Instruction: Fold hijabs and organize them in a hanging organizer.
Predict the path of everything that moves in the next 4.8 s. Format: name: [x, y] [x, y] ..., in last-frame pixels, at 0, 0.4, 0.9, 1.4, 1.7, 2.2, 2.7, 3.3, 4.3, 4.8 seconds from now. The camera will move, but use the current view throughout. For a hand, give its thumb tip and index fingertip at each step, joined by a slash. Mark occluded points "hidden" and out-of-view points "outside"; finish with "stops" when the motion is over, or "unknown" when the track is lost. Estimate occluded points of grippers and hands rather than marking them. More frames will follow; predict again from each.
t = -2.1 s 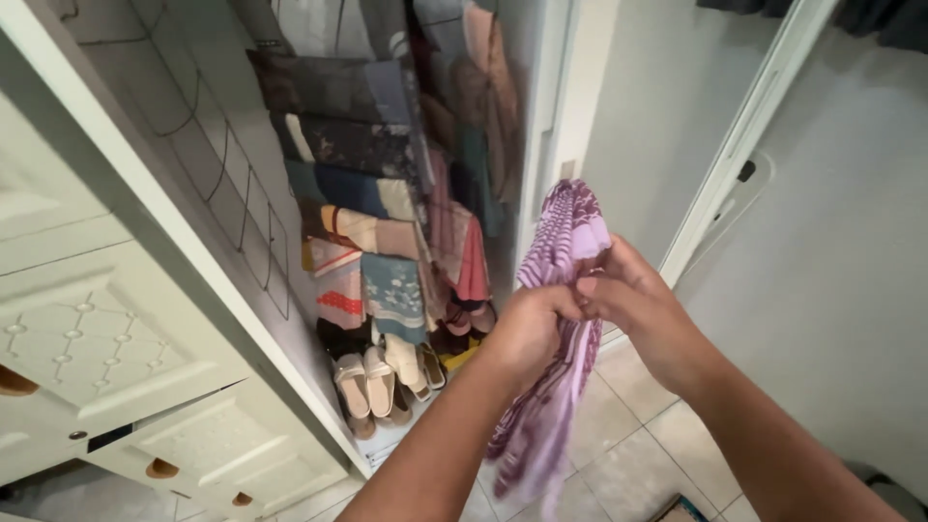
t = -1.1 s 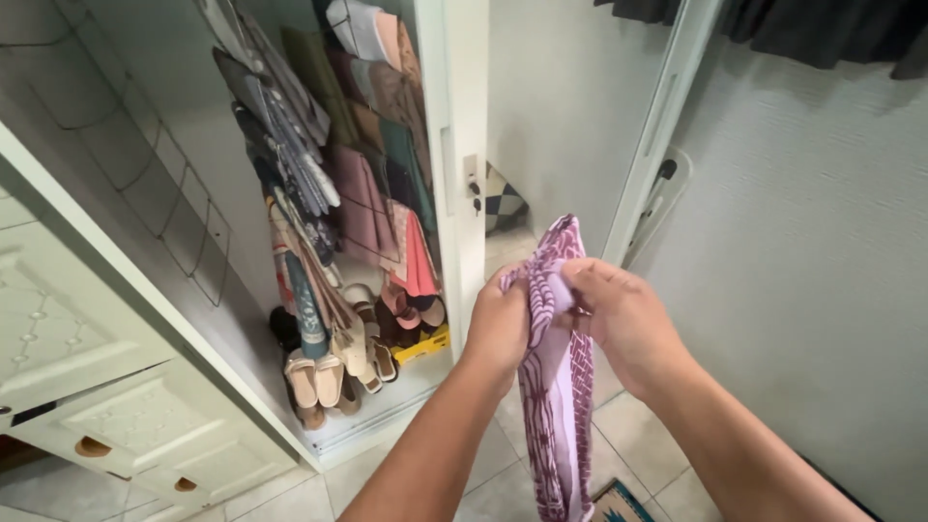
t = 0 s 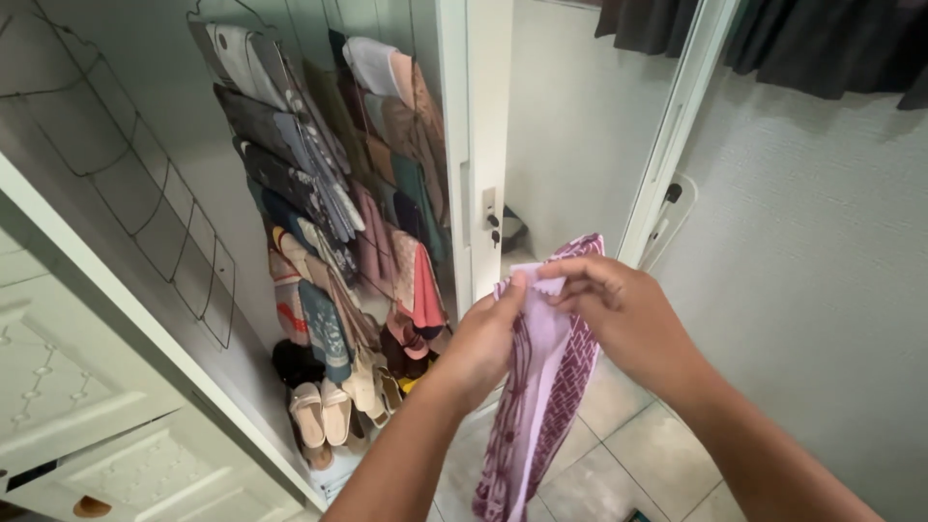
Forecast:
purple patterned hijab: [539, 370] [536, 380] [540, 387] [535, 395] [528, 384] [518, 375] [499, 364] [461, 367] [571, 393] [561, 352]
left hand: [511, 275]/[548, 293] [526, 276]/[557, 309] [533, 277]/[560, 315] [533, 276]/[568, 318] [496, 270]/[525, 301] [415, 243]/[454, 257] [317, 224]/[345, 245] [248, 220]/[279, 241] [598, 317]/[547, 292] [530, 313]/[528, 301]
right hand: [575, 296]/[543, 276] [577, 288]/[561, 272] [565, 302]/[562, 295] [562, 302]/[556, 291] [578, 295]/[565, 278] [638, 262]/[610, 268] [654, 300]/[640, 287] [680, 306]/[678, 305] [580, 262]/[559, 255] [634, 257]/[614, 225]

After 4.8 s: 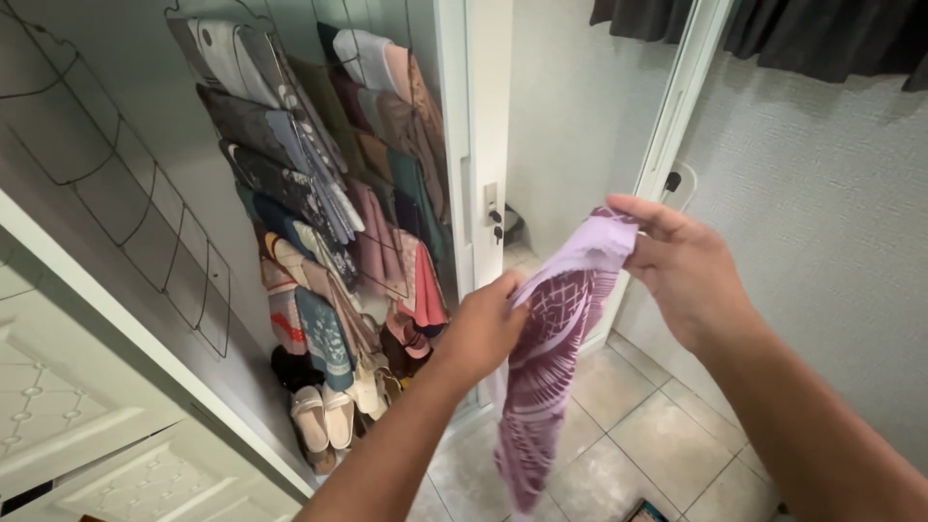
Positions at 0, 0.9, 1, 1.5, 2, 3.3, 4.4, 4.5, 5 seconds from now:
purple patterned hijab: [554, 341] [577, 372] [580, 368] [561, 369] [574, 360] [543, 403] [521, 440] [519, 448] [531, 441]
left hand: [521, 303]/[520, 291] [510, 306]/[513, 301] [520, 306]/[519, 306] [510, 338]/[527, 328] [431, 355]/[444, 338] [415, 342]/[417, 319] [481, 330]/[504, 335] [499, 346]/[507, 340] [516, 370]/[530, 369]
right hand: [626, 242]/[604, 210] [627, 231]/[614, 241] [628, 228]/[616, 239] [647, 215]/[634, 236] [703, 184]/[680, 189] [666, 260]/[630, 268] [496, 411]/[510, 404] [504, 419]/[510, 414] [588, 361]/[553, 363]

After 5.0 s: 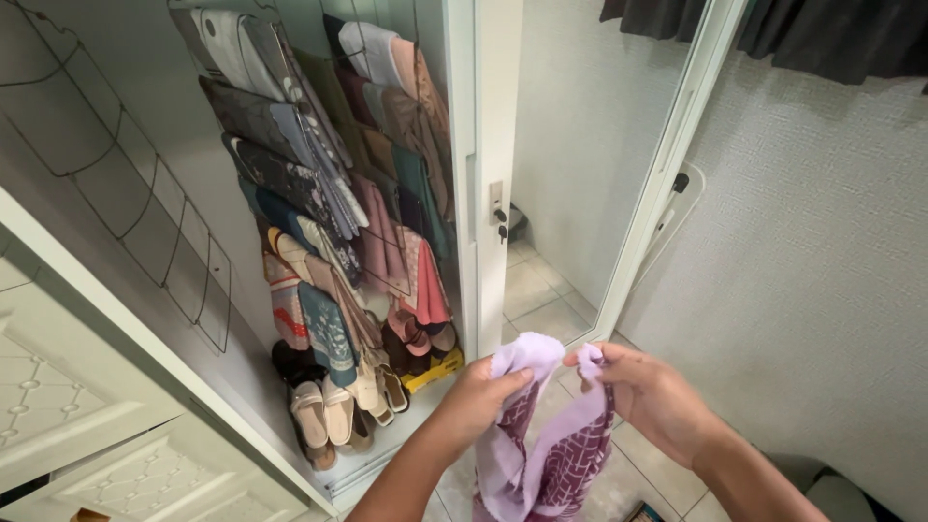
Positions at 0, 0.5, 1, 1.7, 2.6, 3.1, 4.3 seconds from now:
purple patterned hijab: [542, 442] [549, 438] [548, 431] [574, 460] [592, 449] [588, 464] [582, 468]
left hand: [527, 371]/[540, 370] [539, 354]/[557, 370] [532, 339]/[559, 355] [579, 380]/[574, 382] [572, 355]/[575, 361] [588, 382]/[599, 375] [602, 381]/[595, 389]
right hand: [601, 363]/[565, 364] [570, 368]/[558, 349] [575, 365]/[576, 354] [601, 392]/[594, 363] [625, 390]/[619, 382] [616, 387]/[610, 382] [611, 395]/[607, 393]

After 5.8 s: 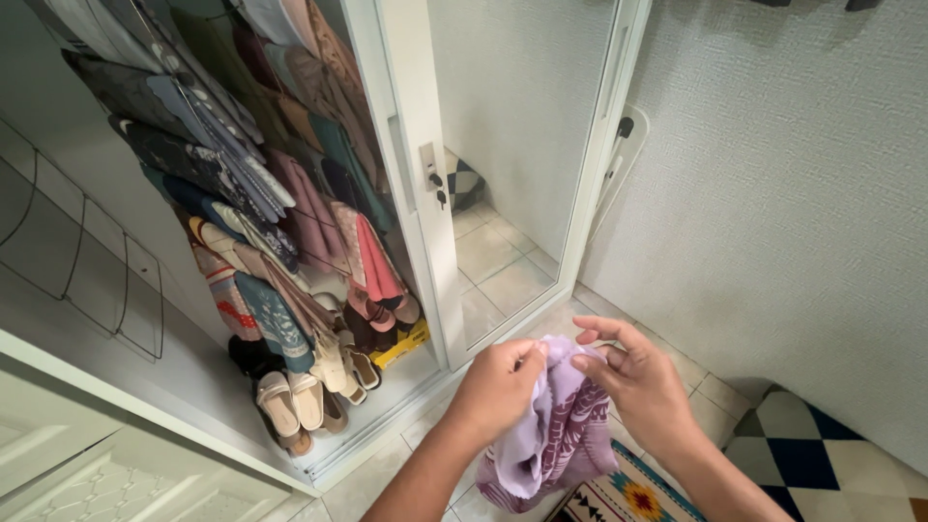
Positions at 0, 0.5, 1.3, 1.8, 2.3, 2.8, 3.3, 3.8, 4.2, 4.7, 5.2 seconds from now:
purple patterned hijab: [551, 432] [551, 432] [549, 393] [553, 383] [547, 391] [551, 391] [557, 380] [562, 389] [562, 387] [577, 376] [574, 382]
left hand: [544, 349]/[542, 372] [555, 357]/[556, 366] [477, 358]/[486, 334] [443, 369]/[462, 345] [453, 370]/[471, 340] [441, 370]/[487, 354] [443, 377]/[477, 377] [468, 374]/[493, 347] [446, 361]/[472, 352] [480, 382]/[500, 340] [467, 371]/[491, 370]
right hand: [577, 360]/[575, 326] [577, 358]/[567, 342] [608, 291]/[598, 297] [651, 280]/[639, 289] [658, 277]/[644, 284] [652, 276]/[639, 285] [658, 273]/[644, 281] [660, 273]/[647, 281] [666, 268]/[653, 276] [675, 263]/[661, 269] [675, 259]/[660, 269]

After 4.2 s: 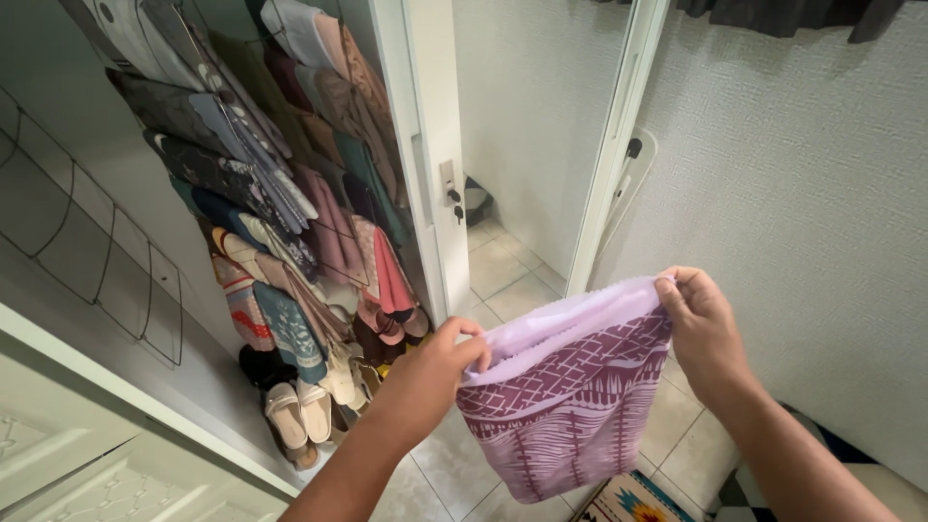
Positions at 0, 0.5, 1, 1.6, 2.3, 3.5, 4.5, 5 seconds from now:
purple patterned hijab: [566, 397] [580, 386] [578, 393] [572, 410] [581, 403] [581, 406] [557, 409] [559, 426]
left hand: [454, 370]/[478, 362] [486, 391]/[505, 351] [474, 380]/[496, 380] [500, 414]/[502, 411] [531, 402]/[508, 390] [502, 389]/[491, 357] [466, 333]/[466, 307] [447, 344]/[475, 341]
right hand: [666, 283]/[653, 290] [673, 278]/[661, 284] [673, 274]/[660, 284] [685, 270]/[672, 274] [694, 282]/[681, 286] [690, 287]/[668, 289] [628, 361]/[626, 348] [640, 353]/[633, 358]

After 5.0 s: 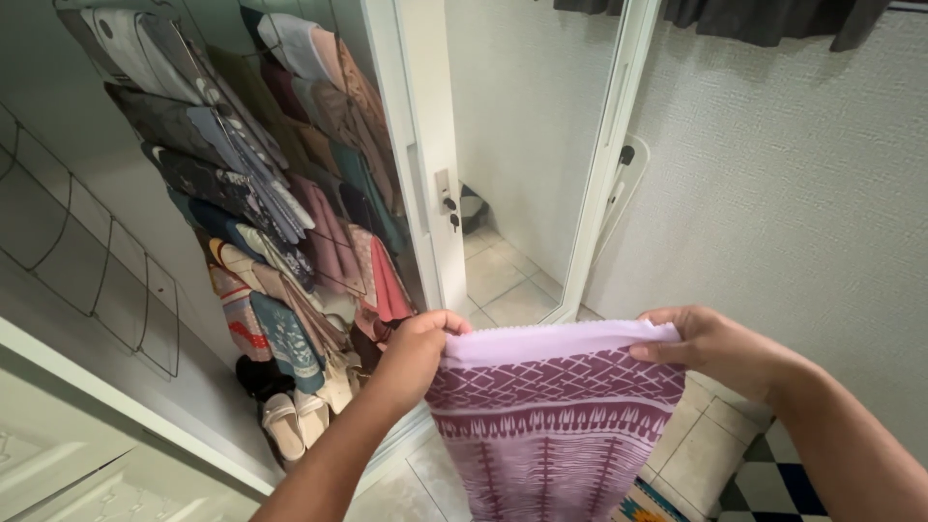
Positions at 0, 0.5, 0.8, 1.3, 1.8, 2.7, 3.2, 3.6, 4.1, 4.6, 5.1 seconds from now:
purple patterned hijab: [554, 423] [568, 404] [558, 401] [557, 412] [558, 408] [571, 416] [561, 388] [546, 355] [581, 325] [607, 322] [543, 358]
left hand: [444, 343]/[471, 340] [533, 317]/[544, 327] [561, 317]/[566, 321] [556, 324]/[556, 328] [555, 356]/[560, 327] [532, 358]/[540, 345] [521, 285]/[548, 299] [535, 335]/[509, 304] [484, 411]/[487, 393] [418, 422]/[424, 409] [339, 342]/[347, 341]
right hand: [634, 351]/[627, 356] [608, 318]/[597, 310] [580, 336]/[570, 313] [574, 335]/[553, 323] [621, 317]/[595, 302] [588, 350]/[577, 349] [596, 334]/[577, 320] [564, 299]/[552, 294] [675, 217]/[664, 216] [779, 232]/[760, 226] [726, 314]/[719, 308]

